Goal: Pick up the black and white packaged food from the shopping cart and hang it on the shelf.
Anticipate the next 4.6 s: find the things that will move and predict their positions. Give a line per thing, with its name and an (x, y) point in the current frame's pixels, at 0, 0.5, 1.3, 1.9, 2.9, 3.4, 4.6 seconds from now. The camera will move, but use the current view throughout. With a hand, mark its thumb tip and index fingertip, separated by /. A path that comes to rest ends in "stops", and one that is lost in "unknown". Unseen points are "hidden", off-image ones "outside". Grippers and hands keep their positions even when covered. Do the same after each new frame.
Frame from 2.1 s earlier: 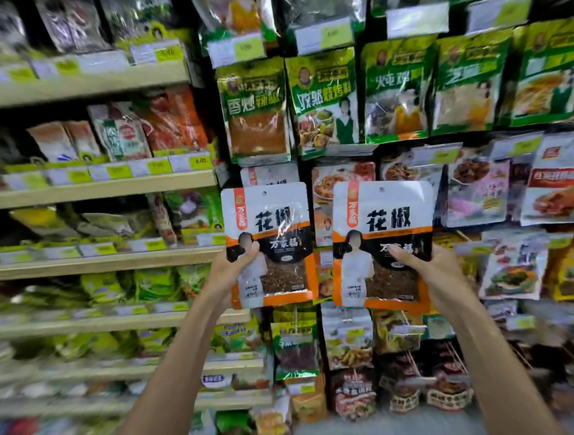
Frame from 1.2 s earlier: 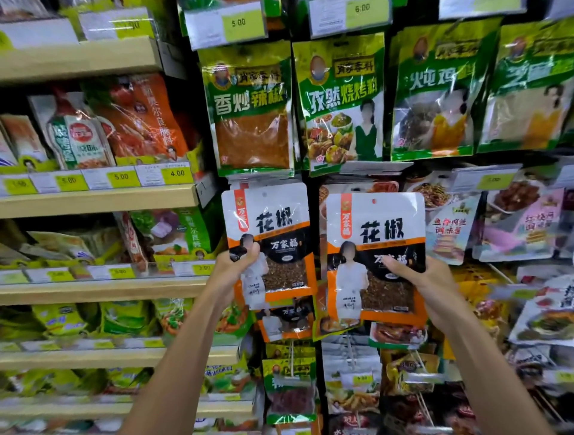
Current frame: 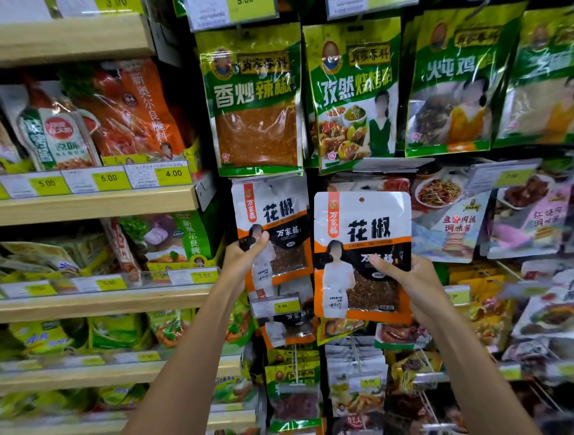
black and white peppercorn packet: (274, 231) (250, 229) hidden hidden hidden hidden hidden
black and white peppercorn packet: (363, 256) (317, 258) (277, 244) (276, 243) (274, 225) (274, 219) hidden
left hand: (268, 232)/(257, 229) (173, 203)/(172, 195) (176, 195)/(172, 189) (175, 194)/(171, 187) (175, 196)/(170, 187) (174, 197)/(168, 185) outside
right hand: (370, 257)/(369, 248) (324, 259)/(323, 259) (280, 240)/(283, 241) (280, 242)/(286, 239) (288, 225)/(307, 240) (290, 229)/(306, 221) outside

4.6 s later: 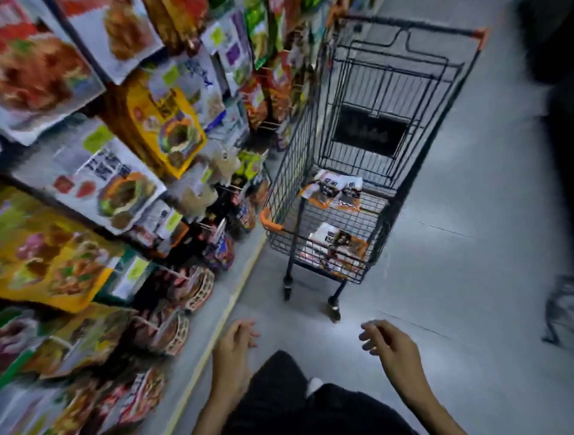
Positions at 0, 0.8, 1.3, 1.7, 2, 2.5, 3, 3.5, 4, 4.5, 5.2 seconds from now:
black and white peppercorn packet: (337, 244) (337, 244) (336, 242) (335, 247) (339, 219) (318, 162) (310, 181) (309, 177) (293, 148) (183, 148) hidden
black and white peppercorn packet: (330, 262) (330, 262) (330, 262) (330, 262) (330, 262) (330, 262) (329, 254) (331, 242) (353, 170) (284, 120) hidden
left hand: (245, 322)/(257, 325) (284, 157)/(286, 158) (285, 169)/(278, 162) (284, 169)/(285, 171) (283, 166)/(284, 168) (319, 156)/(316, 158) (311, 178)/(307, 178) (310, 175)/(308, 172) (296, 140)/(289, 142) (186, 141)/(172, 152) unknown
right hand: (367, 327)/(360, 333) (364, 200)/(357, 204) (342, 241)/(352, 235) (340, 246)/(355, 239) (348, 219)/(353, 219) (332, 166)/(327, 173) (330, 256)/(340, 242) (336, 242)/(340, 239) (355, 178)/(356, 178) (288, 130)/(288, 131) unknown

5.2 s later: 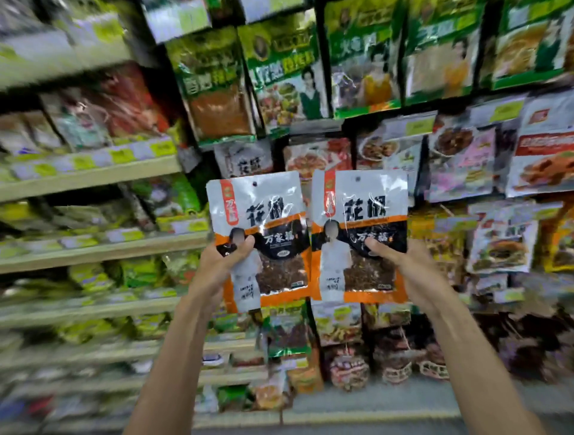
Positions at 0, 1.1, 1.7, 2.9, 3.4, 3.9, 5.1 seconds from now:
black and white peppercorn packet: (261, 240) (237, 193) (242, 186) hidden hidden hidden hidden
black and white peppercorn packet: (359, 236) (282, 199) (272, 200) (228, 190) (236, 184) (233, 179) hidden
left hand: (253, 241)/(247, 230) (229, 184)/(231, 184) (239, 178)/(238, 184) (161, 162)/(159, 158) (163, 163)/(160, 159) (228, 214)/(231, 211) outside
right hand: (366, 242)/(369, 236) (291, 201)/(300, 199) (286, 204)/(295, 197) (245, 193)/(251, 192) (247, 185)/(265, 176) (315, 240)/(315, 241) outside

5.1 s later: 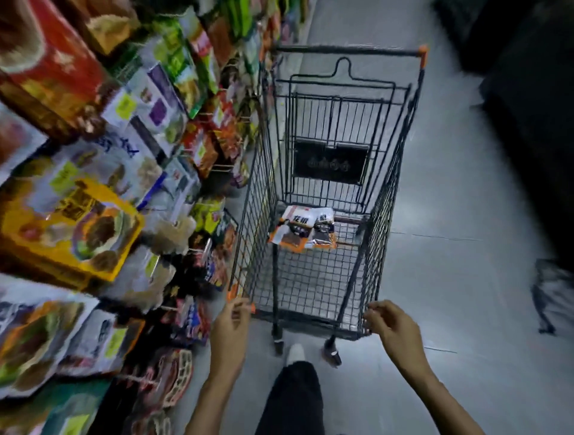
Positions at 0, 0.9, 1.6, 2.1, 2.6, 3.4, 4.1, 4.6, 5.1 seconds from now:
black and white peppercorn packet: (294, 227) (292, 217) (306, 193) (285, 215) (286, 219) (282, 195) (209, 252) hidden hidden
black and white peppercorn packet: (322, 229) (322, 229) (319, 228) (317, 227) (333, 235) (343, 207) (297, 201) (33, 421) hidden
left hand: (245, 304)/(251, 301) (251, 182)/(252, 177) (270, 181)/(264, 171) (284, 220)/(279, 222) (285, 224)/(280, 216) (282, 200)/(278, 196) (217, 253)/(184, 245) unknown
right hand: (369, 316)/(366, 312) (295, 234)/(303, 240) (318, 216)/(317, 216) (325, 222)/(333, 225) (326, 236)/(338, 237) (338, 213)/(341, 209) (310, 224)/(306, 221) outside unknown

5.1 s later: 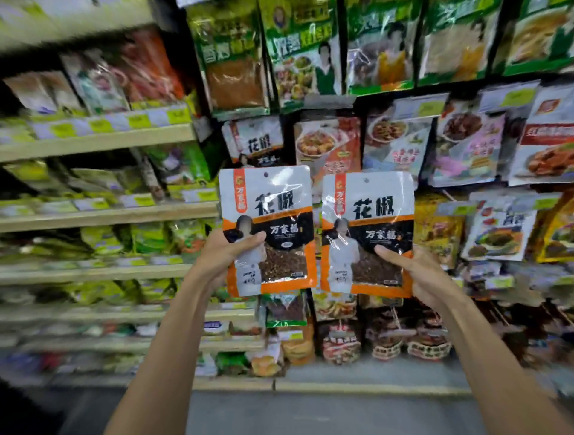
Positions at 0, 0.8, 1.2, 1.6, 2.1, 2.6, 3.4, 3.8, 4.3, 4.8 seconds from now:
black and white peppercorn packet: (268, 230) (256, 170) (252, 164) (255, 163) (248, 158) (233, 153) hidden hidden hidden hidden
black and white peppercorn packet: (368, 234) (327, 185) (323, 182) (324, 184) (316, 181) (279, 177) (257, 167) (260, 166) (259, 162) (256, 159)
left hand: (268, 237)/(254, 226) (246, 163)/(246, 160) (241, 156)/(245, 159) (246, 152)/(247, 154) (235, 174)/(226, 176) (182, 126)/(177, 123) (183, 131)/(180, 125) (183, 131)/(180, 126) (183, 132)/(180, 125) (239, 164)/(222, 156)
right hand: (376, 250)/(373, 240) (329, 193)/(329, 190) (323, 190)/(326, 189) (323, 191)/(327, 189) (314, 189)/(320, 186) (278, 184)/(283, 181) (254, 171)/(262, 168) (255, 170)/(268, 164) (279, 187)/(286, 184) (267, 165)/(289, 152)

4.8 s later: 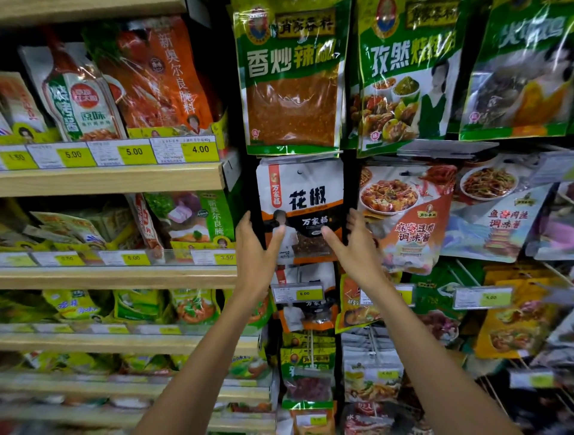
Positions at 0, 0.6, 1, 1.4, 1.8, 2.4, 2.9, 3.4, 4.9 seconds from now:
red and white mapo tofu seasoning packet: (405, 217) (405, 217) (405, 217) (405, 217) (405, 217) (399, 216) (394, 217) (398, 219) (396, 214)
left hand: (284, 224)/(256, 206) (277, 196)/(263, 187) (278, 192)/(265, 185) (282, 196)/(272, 188) (279, 206)/(263, 201) (392, 214)/(362, 188) (386, 211)/(363, 209) (385, 216)/(374, 199) (394, 222)/(361, 197)
right hand: (323, 225)/(348, 204) (324, 193)/(343, 188) (323, 190)/(339, 186) (312, 196)/(335, 183) (316, 205)/(343, 187) (414, 216)/(443, 205) (412, 210)/(425, 200) (417, 212)/(425, 197) (410, 218)/(435, 196)

